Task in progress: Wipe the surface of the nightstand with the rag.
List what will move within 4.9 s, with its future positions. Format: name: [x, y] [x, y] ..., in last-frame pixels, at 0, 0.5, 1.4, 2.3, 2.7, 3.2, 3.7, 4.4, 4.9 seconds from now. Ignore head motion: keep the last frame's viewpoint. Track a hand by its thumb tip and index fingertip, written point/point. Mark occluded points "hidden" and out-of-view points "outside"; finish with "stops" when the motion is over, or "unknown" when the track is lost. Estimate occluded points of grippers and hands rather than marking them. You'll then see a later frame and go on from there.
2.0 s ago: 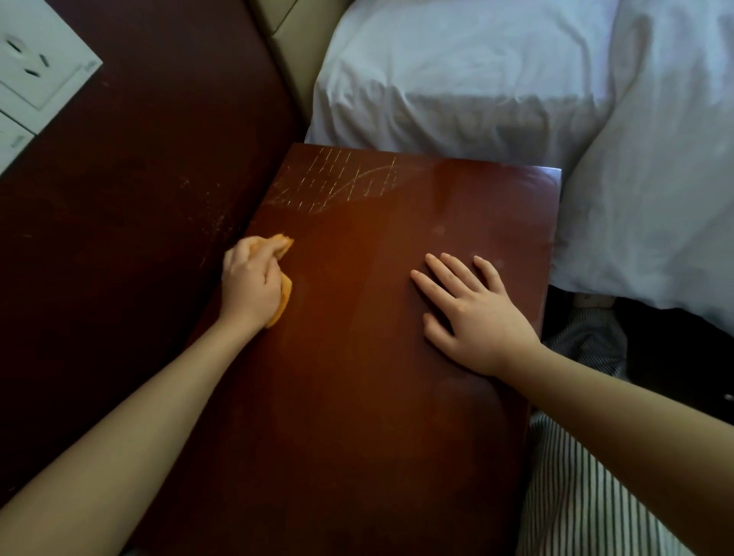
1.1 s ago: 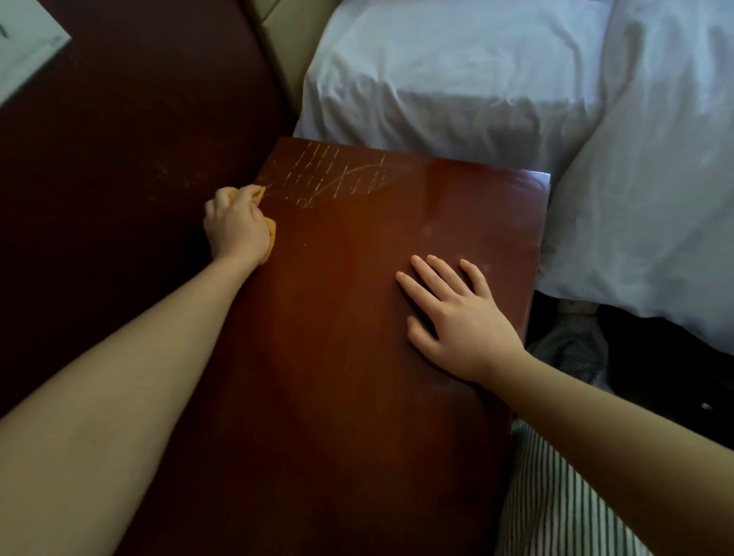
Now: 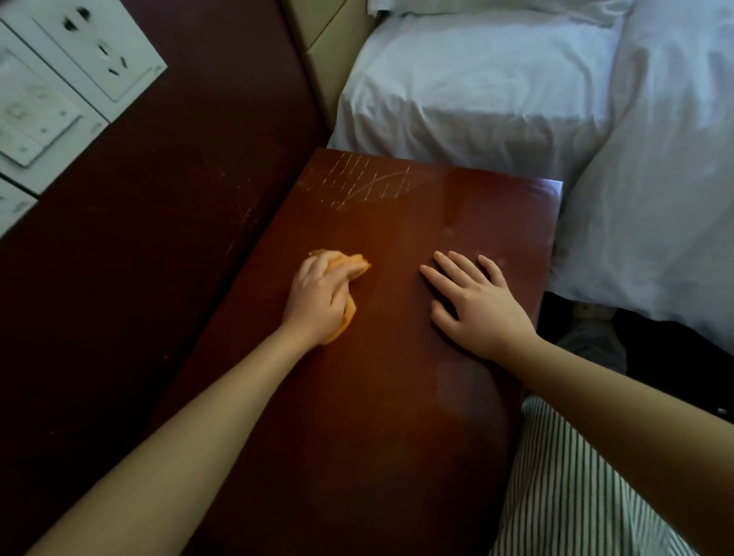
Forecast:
orange rag: [342, 289] [307, 242] [339, 230] [355, 251] [308, 224] [355, 254] [350, 228] [324, 221] [303, 209]
left hand: [344, 274]/[364, 259] [313, 231]/[307, 213] [335, 217]/[341, 201] [354, 235]/[367, 219] [311, 214]/[309, 198] [355, 243]/[377, 229] [348, 214]/[363, 196] [320, 207]/[331, 189] [298, 191]/[297, 175]

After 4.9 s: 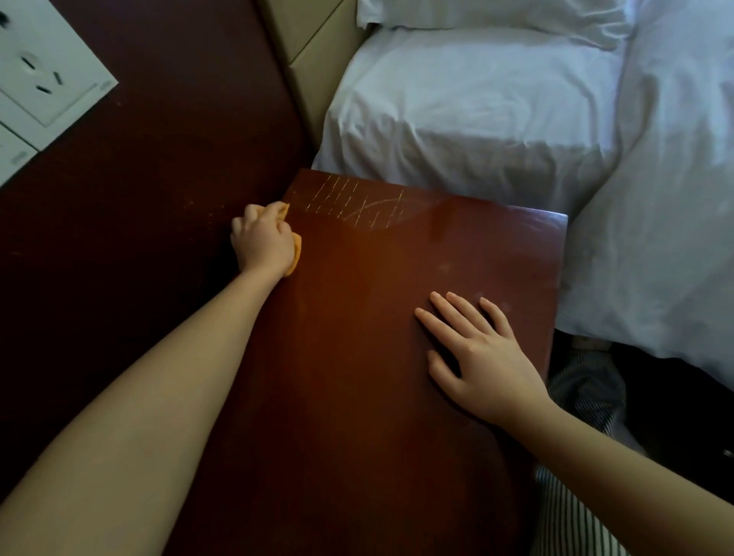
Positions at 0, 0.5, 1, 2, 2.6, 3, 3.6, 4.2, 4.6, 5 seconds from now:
orange rag: [284, 236] [283, 244] [300, 253] [349, 263] [363, 265] [346, 247] [349, 241] [348, 241] [354, 270] [391, 255]
left hand: [279, 217]/[278, 199] [275, 222]/[286, 205] [296, 233]/[318, 216] [349, 249]/[370, 231] [365, 253]/[383, 234] [345, 233]/[352, 212] [353, 229]/[359, 209] [353, 226]/[359, 205] [353, 255]/[376, 238] [391, 238]/[409, 217]

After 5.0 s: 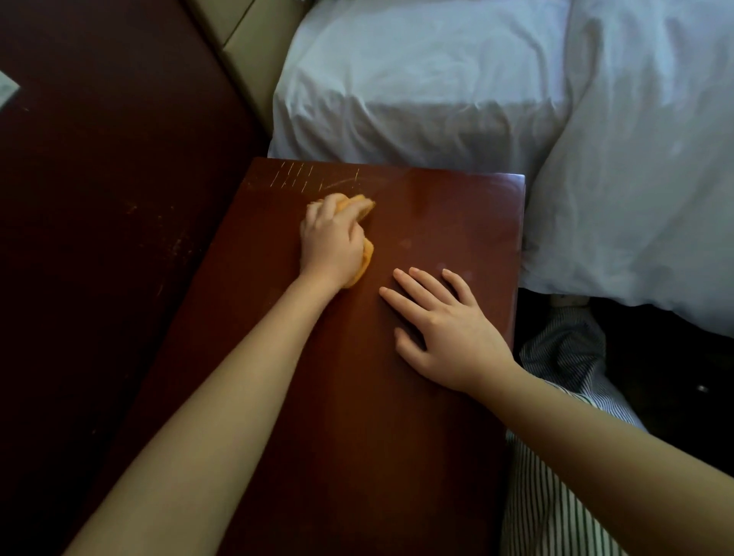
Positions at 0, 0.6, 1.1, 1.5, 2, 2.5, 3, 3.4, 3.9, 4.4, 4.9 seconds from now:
orange rag: [353, 237] [355, 220] [326, 214] [355, 247] [369, 225] [379, 188] [389, 187] [427, 211] [508, 219] [314, 257] [333, 216]
left hand: [351, 220]/[366, 195] [354, 202]/[359, 179] [335, 202]/[320, 190] [355, 229]/[358, 208] [369, 209]/[373, 182] [381, 181]/[378, 157] [391, 180]/[390, 156] [433, 200]/[444, 185] [515, 216]/[526, 209] [315, 243]/[327, 223] [331, 201]/[332, 178]

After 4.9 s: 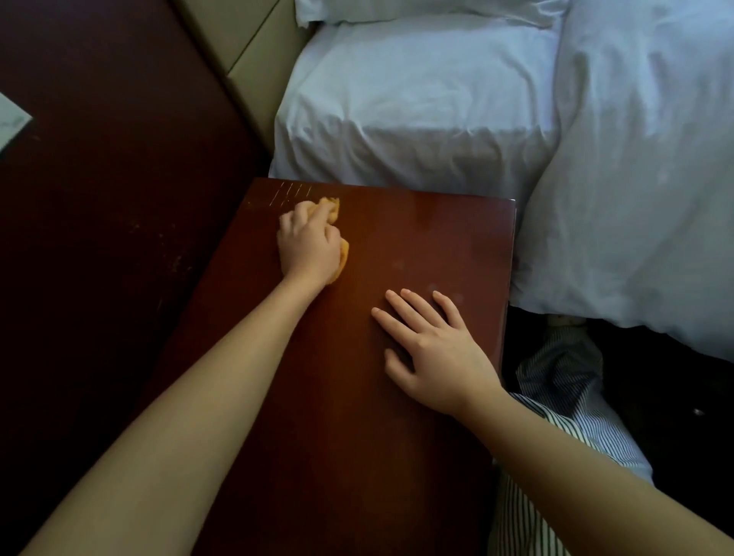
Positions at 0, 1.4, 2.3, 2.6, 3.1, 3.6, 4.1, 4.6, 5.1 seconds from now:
orange rag: [329, 235] [291, 244] [255, 242] [264, 218] [262, 236] [270, 249] [275, 285] [274, 215] [270, 195]
left hand: [327, 221]/[328, 199] [287, 230]/[301, 209] [249, 226]/[252, 204] [262, 201]/[260, 181] [263, 209]/[258, 211] [278, 224]/[270, 214] [285, 289]/[291, 267] [283, 203]/[279, 189] [273, 180]/[273, 174]

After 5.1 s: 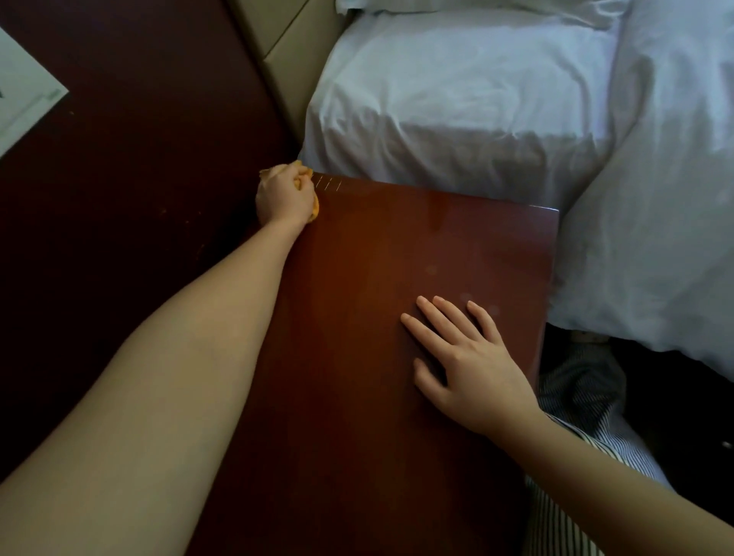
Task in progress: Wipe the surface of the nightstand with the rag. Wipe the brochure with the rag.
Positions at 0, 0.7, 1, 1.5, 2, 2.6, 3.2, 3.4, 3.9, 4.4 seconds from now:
orange rag: [298, 187] [334, 206] [309, 201] [343, 238] [416, 220] [399, 264] outside [267, 492] outside outside
left hand: [303, 173]/[303, 166] [345, 191]/[352, 185] [312, 186]/[313, 176] [355, 232]/[364, 220] [429, 215]/[435, 206] [413, 259]/[415, 239] outside/[426, 555] [292, 487]/[285, 445] outside outside
right hand: [415, 356]/[405, 315] [415, 357]/[404, 316] [415, 357]/[404, 316] [414, 357]/[405, 317] [417, 357]/[406, 316] [471, 381]/[442, 346] outside outside outside outside

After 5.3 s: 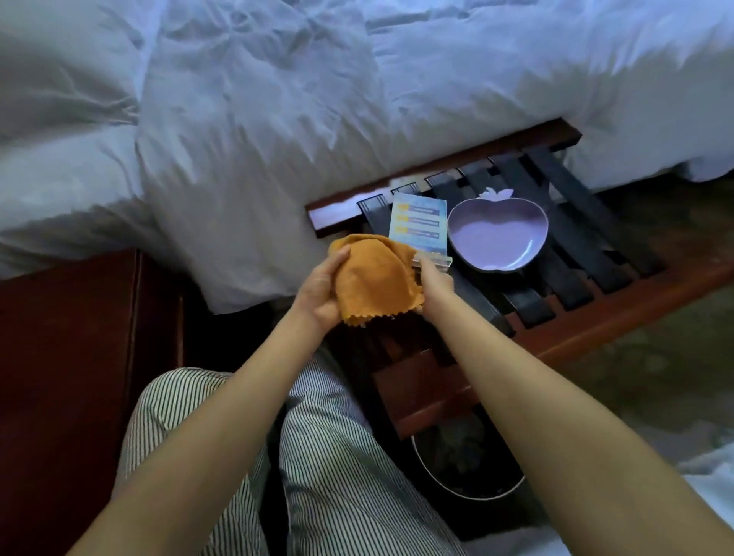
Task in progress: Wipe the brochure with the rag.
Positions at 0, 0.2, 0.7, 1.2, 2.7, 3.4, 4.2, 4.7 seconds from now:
orange rag: [374, 279] [365, 274] [340, 294] [189, 359] outside outside outside outside
brochure in clear acrylic stand: [419, 228] [419, 228] [370, 249] [224, 400] [102, 511] outside outside [70, 510]
left hand: [352, 250]/[372, 254] [343, 253]/[362, 253] [322, 283]/[326, 270] [243, 405]/[255, 362] [29, 527]/[20, 487] outside outside outside
right hand: [414, 256]/[417, 270] [410, 240]/[423, 264] [406, 281]/[419, 286] [263, 383]/[289, 383] [141, 443]/[167, 448] outside/[6, 531] [58, 517]/[104, 480] [118, 474]/[141, 448]

